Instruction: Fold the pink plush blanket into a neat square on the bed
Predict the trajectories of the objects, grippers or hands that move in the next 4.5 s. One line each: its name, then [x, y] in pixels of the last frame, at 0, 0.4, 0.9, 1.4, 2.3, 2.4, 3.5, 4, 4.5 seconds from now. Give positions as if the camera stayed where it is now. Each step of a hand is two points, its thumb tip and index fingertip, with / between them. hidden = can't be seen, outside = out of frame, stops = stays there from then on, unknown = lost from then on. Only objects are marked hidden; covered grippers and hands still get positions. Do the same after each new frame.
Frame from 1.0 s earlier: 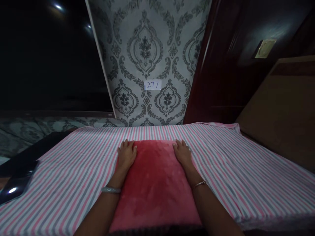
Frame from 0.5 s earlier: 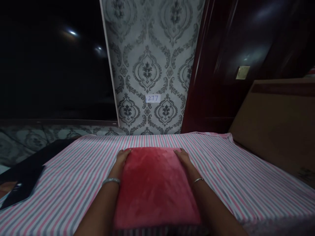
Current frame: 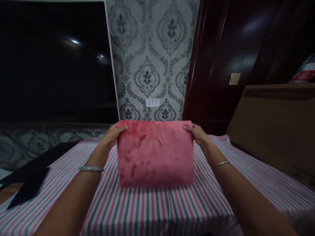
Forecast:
pink plush blanket: [159, 168] [162, 153] [161, 168] [159, 167] [159, 167] [159, 167] [159, 167] [158, 169] [155, 168]

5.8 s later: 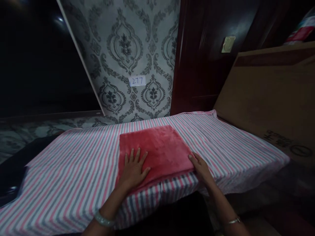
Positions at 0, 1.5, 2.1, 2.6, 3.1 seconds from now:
pink plush blanket: [154, 155] [155, 143] [155, 148] [169, 151] [171, 157]
right hand: [189, 155]/[186, 152] [190, 159]/[184, 161] [181, 152]/[177, 150] unknown

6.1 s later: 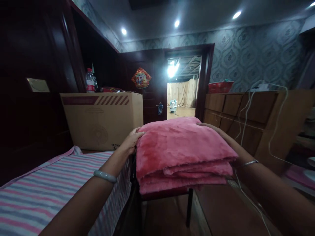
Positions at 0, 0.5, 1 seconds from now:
left hand: [146, 134]/[143, 128] [135, 139]/[132, 134] [85, 214]/[89, 210]

